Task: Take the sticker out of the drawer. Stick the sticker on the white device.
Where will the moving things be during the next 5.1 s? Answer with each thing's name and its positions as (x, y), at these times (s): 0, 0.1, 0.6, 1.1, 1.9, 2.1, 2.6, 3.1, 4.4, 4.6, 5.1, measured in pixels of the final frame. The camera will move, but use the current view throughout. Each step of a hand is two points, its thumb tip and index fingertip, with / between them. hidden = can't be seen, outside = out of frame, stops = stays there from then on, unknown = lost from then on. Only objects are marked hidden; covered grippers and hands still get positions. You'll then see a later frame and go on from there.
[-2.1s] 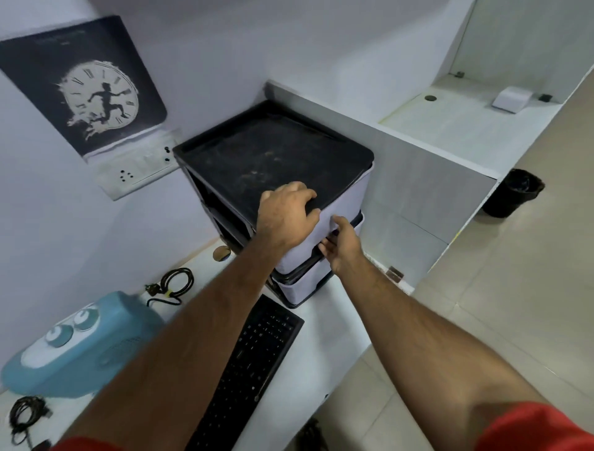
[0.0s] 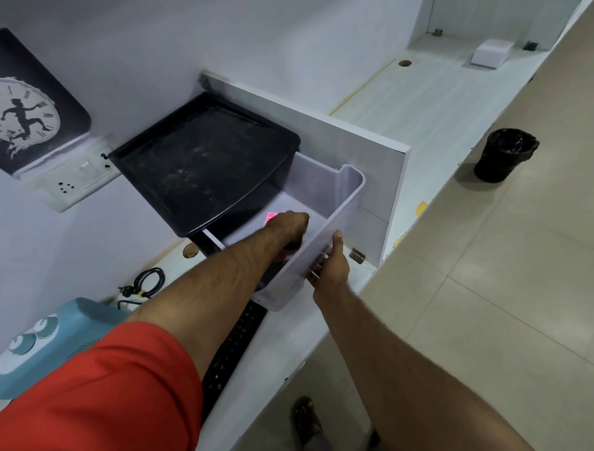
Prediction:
translucent lilac plastic drawer: (302, 223) (304, 223) (296, 231) (266, 212) (261, 205) (248, 204) (248, 204) (248, 204) hidden hidden hidden
white sheet of pink stickers: (272, 220) (280, 242) (282, 218) (226, 175) (198, 183) (191, 211) outside outside outside outside outside
left hand: (297, 235)/(301, 233) (297, 227)/(303, 220) (284, 215)/(279, 180) (218, 165)/(213, 166) (192, 174)/(192, 178) (181, 206)/(182, 208) outside outside outside outside outside
right hand: (336, 231)/(318, 244) (334, 231)/(321, 243) (318, 232)/(317, 242) (269, 210)/(284, 213) (254, 209)/(261, 214) (242, 228)/(235, 240) outside outside outside outside outside

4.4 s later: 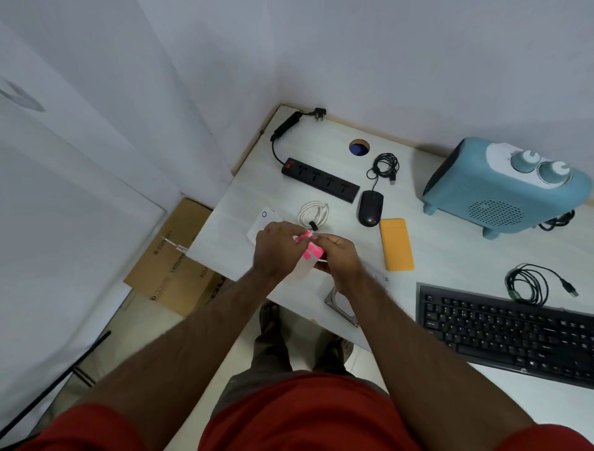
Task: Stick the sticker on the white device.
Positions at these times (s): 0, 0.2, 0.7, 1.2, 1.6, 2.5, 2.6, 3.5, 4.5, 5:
white sheet of pink stickers: (306, 257) (301, 250) (285, 250) (279, 260) (272, 259) (274, 255) (272, 252) (262, 238) stops
small pink sticker: hidden (301, 230) (289, 223) hidden hidden (260, 230) (261, 229) (250, 207) stops
white device with ring button: (263, 224) (263, 224) (263, 224) (263, 224) (263, 224) (263, 224) (263, 224) (262, 199) (260, 196) (255, 196)
left hand: (311, 233)/(305, 228) (301, 228)/(300, 225) (286, 221)/(286, 222) (262, 226)/(263, 231) (247, 225)/(247, 226) (258, 233)/(257, 233) (258, 232)/(257, 232) (249, 211)/(247, 209) (255, 201)/(250, 200) (250, 204)/(246, 201)
right hand: (314, 239)/(307, 239) (306, 234)/(299, 235) (294, 228)/(289, 229) (289, 239)/(284, 245) (279, 237)/(277, 237) (267, 231)/(268, 238) (265, 229)/(265, 238) (257, 207)/(261, 225) (261, 205)/(260, 219) (255, 210)/(251, 217)

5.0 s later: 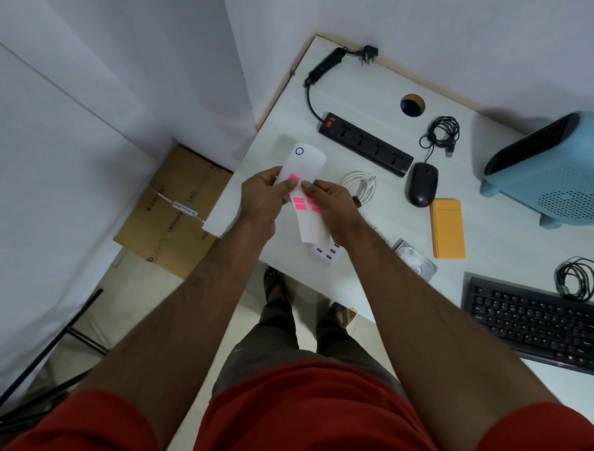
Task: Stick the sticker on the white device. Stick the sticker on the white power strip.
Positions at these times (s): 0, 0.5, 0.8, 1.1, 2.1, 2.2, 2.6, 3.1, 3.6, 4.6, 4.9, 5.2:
white sheet of pink stickers: (310, 219) (299, 223) (291, 225) (296, 228) (398, 288) (405, 297) (419, 291) (431, 288) (456, 314) (429, 322) stops
small pink sticker: (294, 178) (289, 191) (287, 200) stops
small pink sticker: hidden hidden hidden hidden hidden hidden (442, 266) (452, 266) (455, 293) (411, 288) (400, 287) (398, 286)
white device with ring button: (301, 166) (296, 182) (292, 190) stops
left hand: (297, 179)/(289, 173) (282, 190)/(281, 185) (280, 192)/(275, 188) (277, 189)/(273, 193) (403, 262)/(399, 252) (419, 268)/(413, 259) (440, 266)/(435, 257) (452, 267)/(447, 268) (471, 288)/(461, 292) (401, 289)/(394, 295) (402, 293)/(392, 297) (405, 302)/(394, 292)
right hand: (303, 187)/(297, 195) (295, 198)/(295, 207) (292, 201)/(292, 209) (308, 203)/(312, 207) (415, 273)/(412, 277) (422, 279)/(416, 280) (437, 272)/(433, 273) (450, 269)/(441, 269) (469, 293)/(456, 294) (443, 301)/(442, 312) (445, 302)/(441, 311) (445, 301)/(446, 310)

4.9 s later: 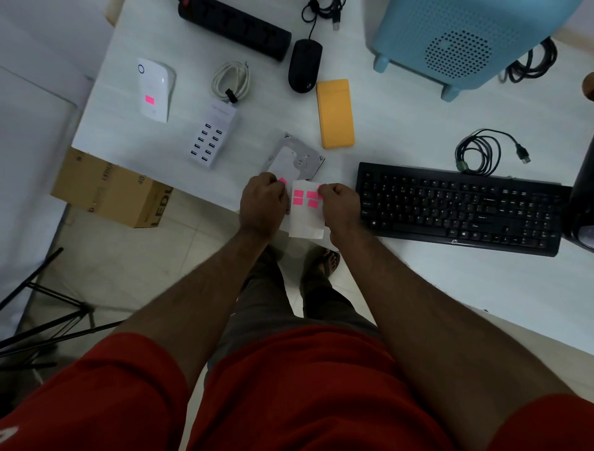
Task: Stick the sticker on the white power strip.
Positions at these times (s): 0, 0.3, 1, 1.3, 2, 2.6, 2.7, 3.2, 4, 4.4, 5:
white sheet of pink stickers: (307, 209) (307, 208) (306, 207) (305, 208) (282, 206) (236, 177) (229, 171) (220, 149) (252, 168) (263, 162) (264, 152)
small pink sticker: hidden hidden hidden hidden hidden (232, 143) (227, 138) (221, 128) hidden hidden hidden
left hand: (283, 187)/(277, 194) (289, 197)/(280, 189) (278, 202)/(273, 182) (280, 210)/(277, 185) (276, 179)/(277, 166) (224, 147)/(226, 141) (220, 142)/(222, 139) (220, 121)/(221, 126) (233, 128)/(228, 135) (245, 126)/(242, 132) (184, 109)/(183, 118)
right hand: (323, 188)/(316, 197) (321, 187)/(317, 193) (321, 185)/(315, 192) (320, 187)/(314, 193) (290, 181)/(284, 181) (236, 151)/(233, 156) (232, 149)/(228, 151) (226, 139)/(210, 132) (259, 142)/(259, 146) (280, 148)/(284, 147) (203, 122)/(231, 126)

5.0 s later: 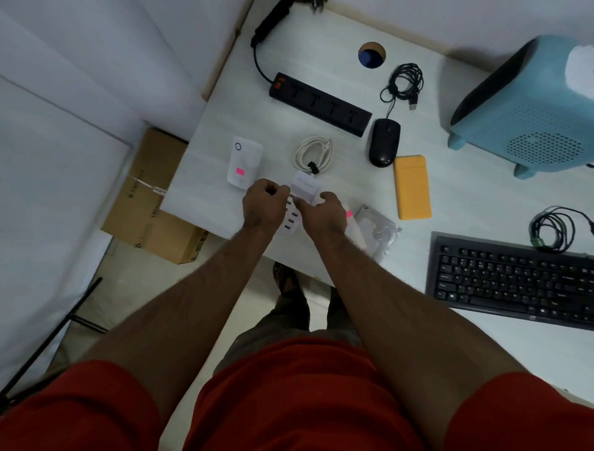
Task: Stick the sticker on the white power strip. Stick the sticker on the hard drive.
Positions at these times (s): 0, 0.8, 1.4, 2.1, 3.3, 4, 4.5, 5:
white sheet of pink stickers: (353, 227) (353, 227) (353, 227) (353, 227) (353, 227) (353, 227) (325, 224) (352, 222)
white USB power strip: (299, 199) (296, 182) (302, 180) (302, 178) (303, 188) (294, 200) stops
left hand: (280, 188)/(278, 195) (273, 177)/(272, 181) (289, 194)/(288, 195) (283, 197)/(291, 181) (274, 206)/(286, 197) (277, 203)/(287, 195) (307, 207)/(306, 202) (342, 228)/(340, 212)
right hand: (295, 197)/(315, 198) (308, 181)/(296, 173) (312, 183)/(295, 171) (313, 176)/(297, 167) (311, 187)/(297, 180) (293, 212)/(311, 184) (327, 214)/(332, 205) (349, 230)/(361, 218)

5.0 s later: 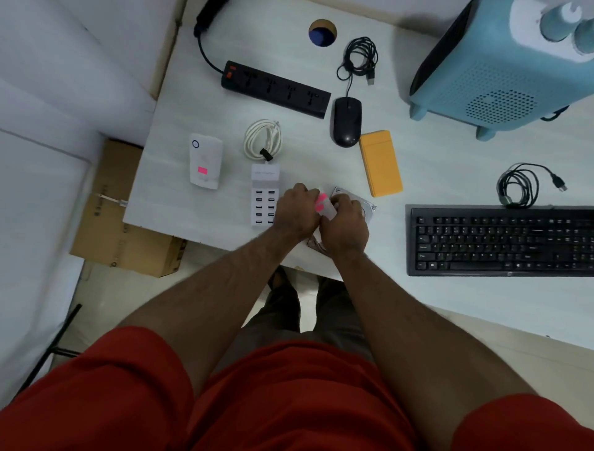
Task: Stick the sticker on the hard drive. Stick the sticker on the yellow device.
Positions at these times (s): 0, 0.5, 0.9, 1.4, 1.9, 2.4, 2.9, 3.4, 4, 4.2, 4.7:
white sheet of pink stickers: (326, 206) (325, 198) (328, 197) (348, 202) (352, 204) (350, 209) (356, 216) stops
small pink sticker: hidden hidden hidden hidden hidden hidden hidden hidden (409, 154) (406, 156) (400, 170)
yellow power bank: (381, 164) (381, 164) (381, 164) (381, 164) (381, 164) (381, 164) (381, 150) (416, 144) (417, 145) (415, 144) (405, 159)
left hand: (316, 214)/(312, 198) (319, 194)/(318, 187) (324, 191)/(321, 185) (339, 192)/(341, 193) (344, 189)/(343, 194) (356, 171)/(355, 176) (365, 145)/(363, 150) (401, 140)/(399, 145) (397, 161)/(402, 155) (389, 160)/(398, 150) (381, 177)/(389, 169)
right hand: (324, 215)/(334, 201) (326, 199)/(323, 199) (328, 203)/(323, 199) (343, 204)/(341, 202) (352, 205)/(351, 208) (366, 192)/(376, 200) (368, 167)/(395, 148) (428, 148)/(401, 143) (423, 148)/(393, 150) (420, 148)/(391, 149) (413, 162)/(385, 162)

